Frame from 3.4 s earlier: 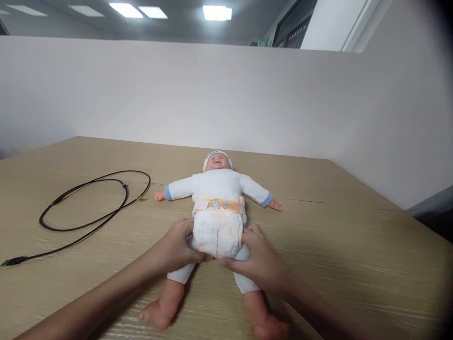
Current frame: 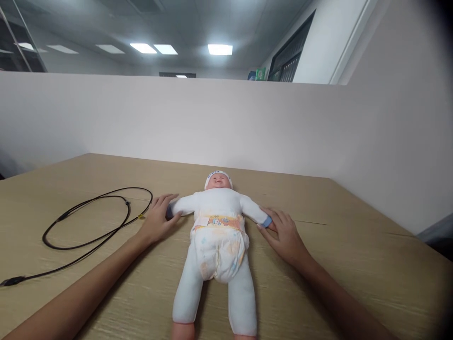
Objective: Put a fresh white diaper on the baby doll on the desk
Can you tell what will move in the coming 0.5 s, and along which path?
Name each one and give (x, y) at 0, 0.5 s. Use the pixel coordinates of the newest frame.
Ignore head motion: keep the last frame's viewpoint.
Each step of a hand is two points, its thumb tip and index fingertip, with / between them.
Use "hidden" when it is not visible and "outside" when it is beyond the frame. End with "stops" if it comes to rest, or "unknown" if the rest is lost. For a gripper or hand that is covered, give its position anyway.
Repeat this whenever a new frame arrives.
left hand: (182, 211)/(180, 197) (192, 217)/(186, 211)
right hand: (261, 224)/(259, 209) (251, 226)/(251, 222)

